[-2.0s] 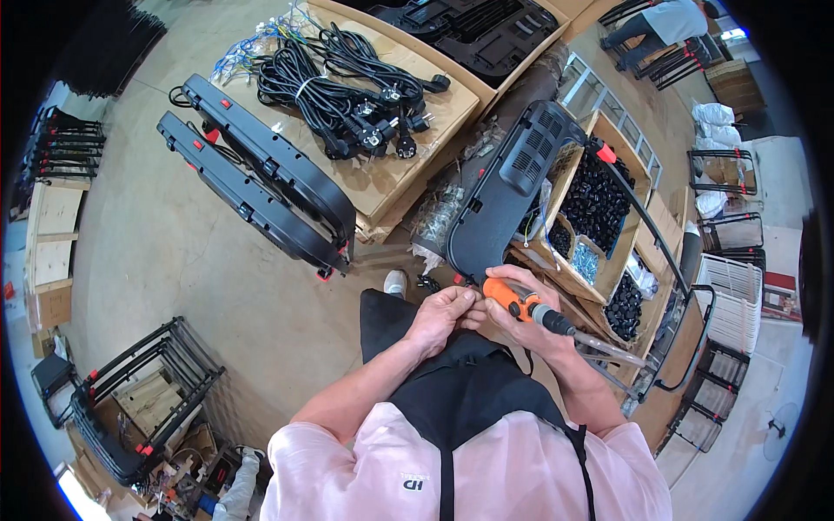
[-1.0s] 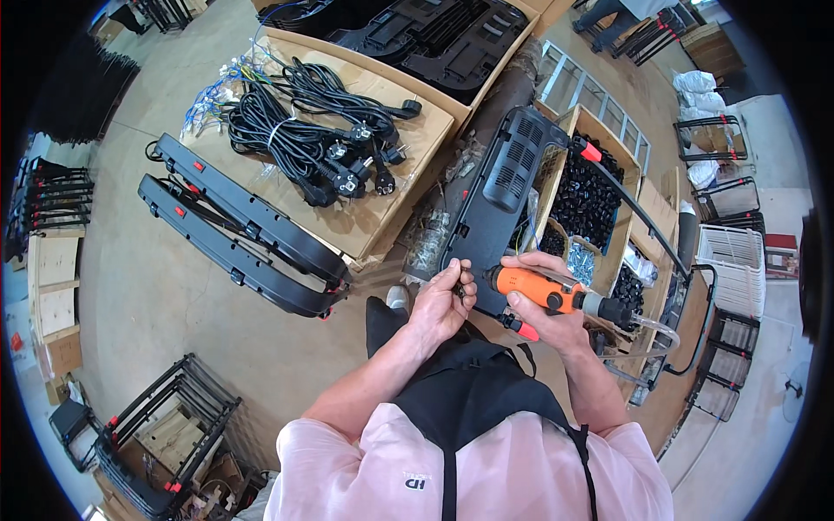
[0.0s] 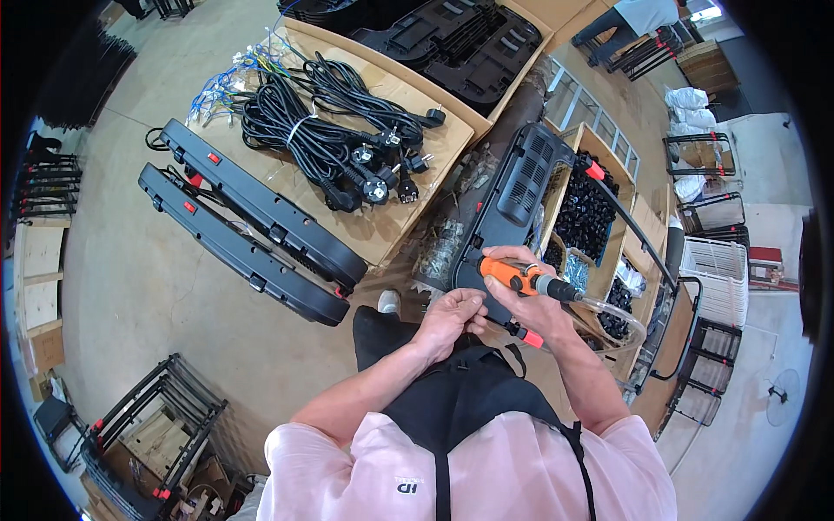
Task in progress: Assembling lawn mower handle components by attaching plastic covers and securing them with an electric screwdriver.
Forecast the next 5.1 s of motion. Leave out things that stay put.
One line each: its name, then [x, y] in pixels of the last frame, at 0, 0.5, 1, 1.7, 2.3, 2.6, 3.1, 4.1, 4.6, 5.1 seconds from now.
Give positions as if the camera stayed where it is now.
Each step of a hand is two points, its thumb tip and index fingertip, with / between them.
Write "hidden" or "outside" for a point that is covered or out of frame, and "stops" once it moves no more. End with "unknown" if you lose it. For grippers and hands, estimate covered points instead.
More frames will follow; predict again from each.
orange power screwdriver: [513, 275] [510, 267] [544, 270] [648, 211] [624, 159] [613, 149] [613, 148] [629, 144] [602, 126] [596, 123]
left hand: [477, 296]/[485, 298] [471, 295]/[480, 297] [461, 271]/[474, 279] [573, 200]/[583, 208] [574, 205]/[579, 213] [568, 196]/[569, 199] [564, 172]/[570, 182] [550, 146]/[561, 147] [567, 171]/[577, 179] [564, 174]/[568, 181]
right hand: [491, 280]/[493, 255] [487, 275]/[488, 249] [517, 279]/[523, 244] [636, 211]/[641, 188] [610, 159]/[614, 142] [602, 151]/[603, 141] [600, 153]/[600, 141] [615, 144]/[615, 125] [587, 131]/[589, 112] [582, 129]/[583, 116]

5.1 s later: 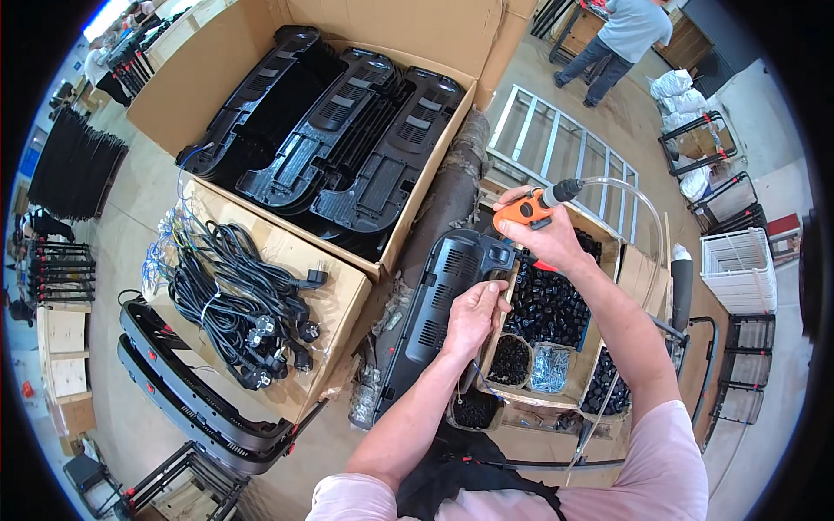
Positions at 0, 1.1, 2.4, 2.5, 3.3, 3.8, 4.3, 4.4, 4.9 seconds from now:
orange power screwdriver: [525, 211] [523, 249] [459, 241] [466, 241] [651, 387] [629, 394] [580, 318] [575, 327] [575, 327]
small black plastic piece: hidden hidden hidden hidden hidden hidden [537, 343] [528, 364] [517, 403]
left hand: [496, 285]/[506, 289] [443, 258]/[456, 257] [460, 364]/[477, 366] [456, 368]/[474, 370] [496, 408]/[490, 408] [510, 309]/[518, 300] [534, 338]/[538, 332] [526, 357]/[535, 353] [515, 398]/[521, 393]
right hand: [503, 229]/[505, 206] [498, 265]/[499, 223] [446, 255]/[448, 226] [451, 256]/[454, 224] [632, 386]/[644, 363] [613, 393]/[622, 374] [562, 318]/[563, 316] [552, 333]/[551, 334] [542, 362]/[544, 356]

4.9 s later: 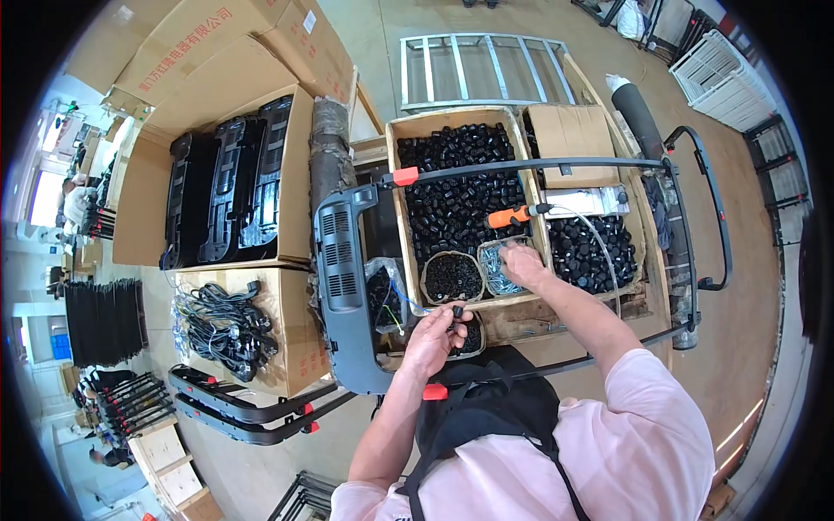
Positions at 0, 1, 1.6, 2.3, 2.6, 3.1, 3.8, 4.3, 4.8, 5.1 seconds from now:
small black plastic piece: [457, 314] [450, 320] [440, 330] [385, 345] [379, 342] [368, 336] [354, 328] [365, 311] [353, 292] hidden
left hand: [449, 310]/[461, 303] [448, 322]/[454, 315] [435, 331]/[446, 327] [381, 348]/[394, 341] [344, 374]/[352, 367] [339, 368]/[342, 357] [346, 332]/[362, 326] [356, 311]/[376, 311] [350, 291]/[370, 289] [355, 304]/[384, 299]
right hand: [507, 264]/[507, 258] [469, 286]/[468, 287] [441, 322]/[439, 319] [389, 353]/[383, 342] [349, 348]/[344, 339] [345, 342]/[338, 333] [343, 318]/[348, 311] [357, 301]/[362, 295] [352, 299]/[344, 285] [328, 250]/[326, 237]

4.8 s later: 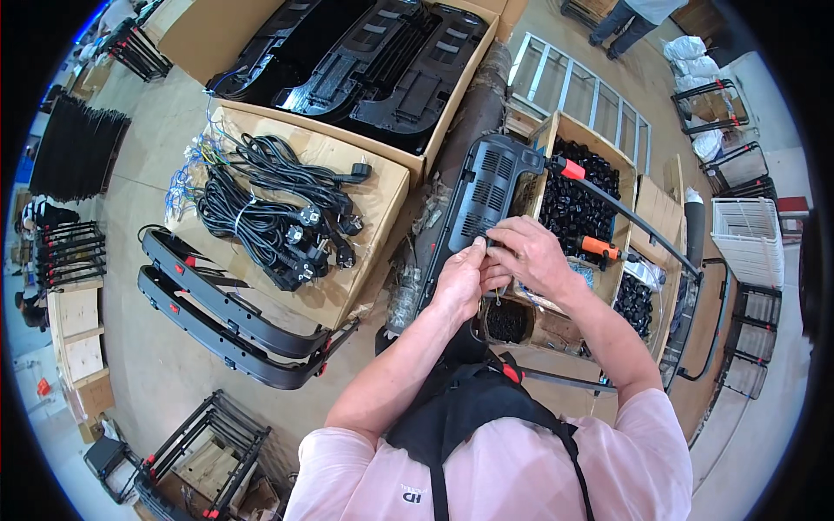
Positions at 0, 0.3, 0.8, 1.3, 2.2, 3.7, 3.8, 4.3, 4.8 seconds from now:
orange power screwdriver: [598, 247] [598, 247] [598, 247] [598, 247] [598, 247] [599, 242] [621, 255] [618, 270] [604, 253]
left hand: [479, 239]/[498, 247] [483, 255]/[503, 264] [485, 276]/[500, 282] [500, 288]/[511, 292] [527, 243]/[533, 253] [546, 262]/[549, 264] [540, 254]/[547, 259] [525, 231]/[537, 237] [512, 221]/[528, 222]
right hand: [498, 252]/[496, 233] [482, 186]/[484, 172] [467, 182]/[471, 171] [528, 211]/[529, 206] [531, 274]/[530, 273] [582, 241]/[593, 228] [602, 253]/[612, 238] [596, 269]/[610, 242] [582, 250]/[596, 224]

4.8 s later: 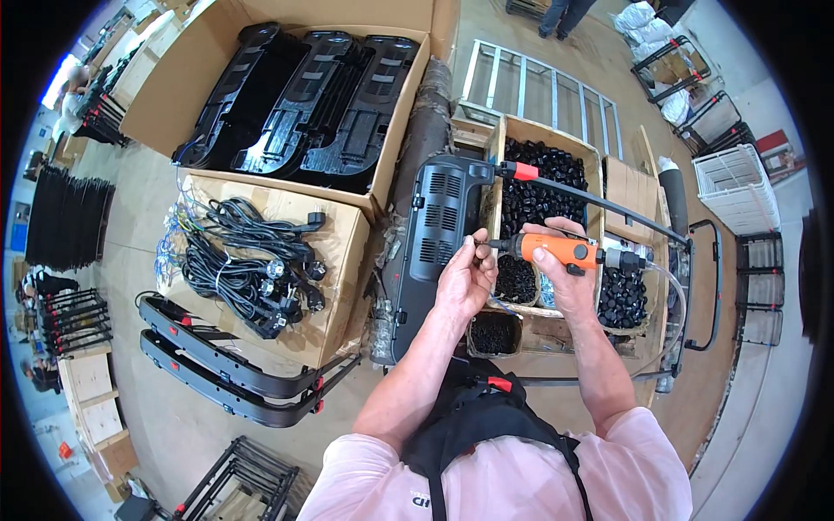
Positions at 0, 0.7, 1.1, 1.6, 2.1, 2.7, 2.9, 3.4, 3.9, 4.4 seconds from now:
orange power screwdriver: [559, 250] [482, 175] [471, 169] [450, 156] [449, 161] [507, 214] [502, 212] [470, 195] [447, 185] [496, 274]
left hand: [469, 237]/[485, 234] [458, 252]/[472, 245] [456, 258]/[469, 254] [446, 254]/[462, 250] [427, 232]/[441, 231] [425, 224]/[438, 220] [424, 227]/[438, 221] [460, 262]/[474, 268] [460, 302]/[470, 299] [420, 299]/[438, 295]
right hand: [536, 253]/[549, 222] [458, 183]/[468, 154] [447, 179]/[456, 152] [427, 175]/[432, 154] [431, 181]/[434, 154] [481, 222]/[488, 186] [478, 222]/[484, 185] [446, 205]/[452, 173] [426, 203]/[429, 186] [473, 287]/[475, 244]

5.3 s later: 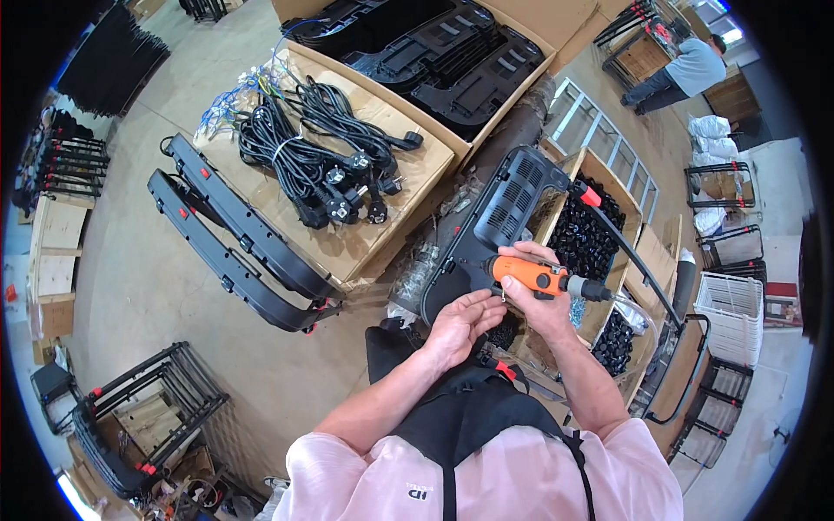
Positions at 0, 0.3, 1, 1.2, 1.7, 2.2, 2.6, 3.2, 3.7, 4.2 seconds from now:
orange power screwdriver: [532, 275] [517, 269] [523, 270] [536, 292] [535, 294] [502, 295] [480, 288] [594, 442] [541, 377] [554, 359]
left hand: [478, 298]/[490, 293] [474, 304]/[485, 311] [456, 291]/[470, 294] [448, 283]/[462, 284] [448, 284]/[463, 280] [446, 281]/[457, 275] [470, 300]/[483, 303] [511, 340]/[515, 340] [519, 370]/[488, 366] [513, 361]/[488, 361]
right hand: [506, 282]/[518, 247] [494, 276]/[505, 241] [496, 277]/[505, 241] [514, 299]/[523, 262] [514, 302]/[522, 265] [480, 303]/[487, 267] [464, 298]/[465, 270] [582, 444]/[583, 434] [533, 374]/[527, 371] [537, 423]/[530, 419]

